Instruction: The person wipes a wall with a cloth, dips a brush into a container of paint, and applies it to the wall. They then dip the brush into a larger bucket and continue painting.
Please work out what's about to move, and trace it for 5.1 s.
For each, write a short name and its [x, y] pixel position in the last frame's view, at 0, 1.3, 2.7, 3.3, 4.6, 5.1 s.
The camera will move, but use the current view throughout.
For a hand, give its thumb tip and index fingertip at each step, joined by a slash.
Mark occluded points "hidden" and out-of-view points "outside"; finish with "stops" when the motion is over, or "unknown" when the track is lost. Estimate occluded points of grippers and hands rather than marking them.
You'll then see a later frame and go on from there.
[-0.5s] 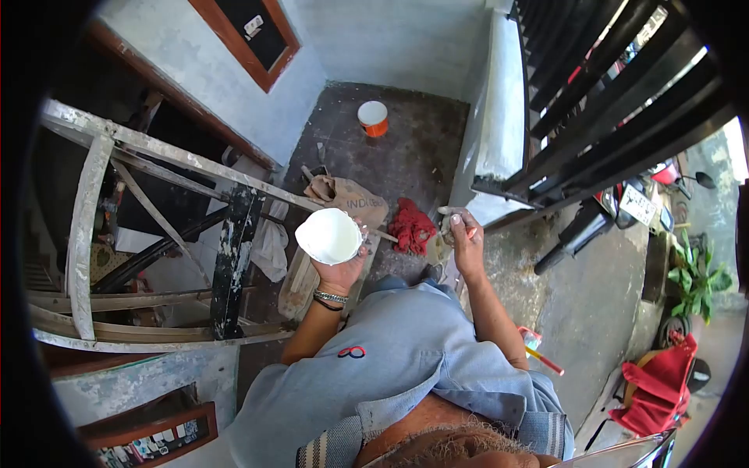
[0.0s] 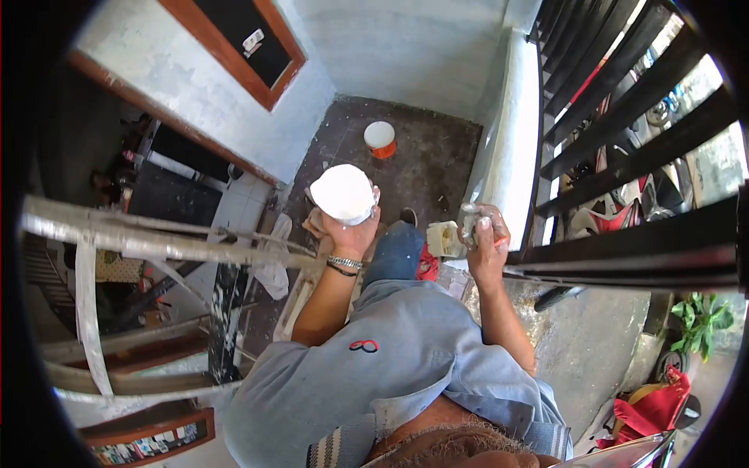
white plastic paint cup: [344, 195] [291, 82] [329, 105] [435, 119] [451, 431] outside
orange paint bucket with white lid: [380, 139] [380, 139] [360, 116] [350, 131] [325, 430] [306, 447]
paint brush: [448, 238] [395, 70] [361, 83] [345, 90] [322, 417] [303, 434]
left hand: [329, 197]/[356, 178] [287, 82]/[291, 80] [320, 126]/[312, 114] [453, 142]/[416, 134] [457, 437]/[434, 445] outside
right hand: [483, 218]/[467, 211] [365, 79]/[369, 82] [362, 107]/[362, 107] [348, 119]/[347, 115] [316, 458]/[316, 453] [288, 453]/[289, 450]

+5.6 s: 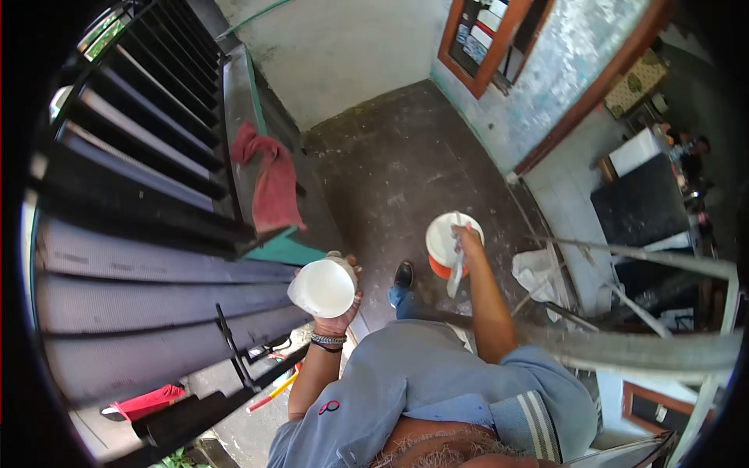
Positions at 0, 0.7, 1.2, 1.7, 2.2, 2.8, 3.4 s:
white plastic paint cup: [324, 288] [391, 102] [435, 82] [428, 115] [423, 120] [439, 118] [445, 115]
orange paint bucket with white lid: [452, 245] [468, 159] [466, 141] [441, 183] [435, 182] [438, 182] hidden
paint brush: [455, 273] [487, 192] [498, 159] [466, 199] [448, 197] hidden hidden
left hand: [311, 274]/[334, 254] [370, 92]/[399, 87] [417, 74]/[441, 75] [414, 107]/[431, 111] [409, 114]/[428, 114] [427, 111]/[441, 112] [436, 111]/[451, 112]
right hand: [452, 223]/[454, 228] [478, 169]/[482, 171] [467, 159]/[470, 161] [441, 207]/[443, 210] [426, 202]/[425, 201] [435, 156]/[435, 159] [464, 144]/[467, 151]

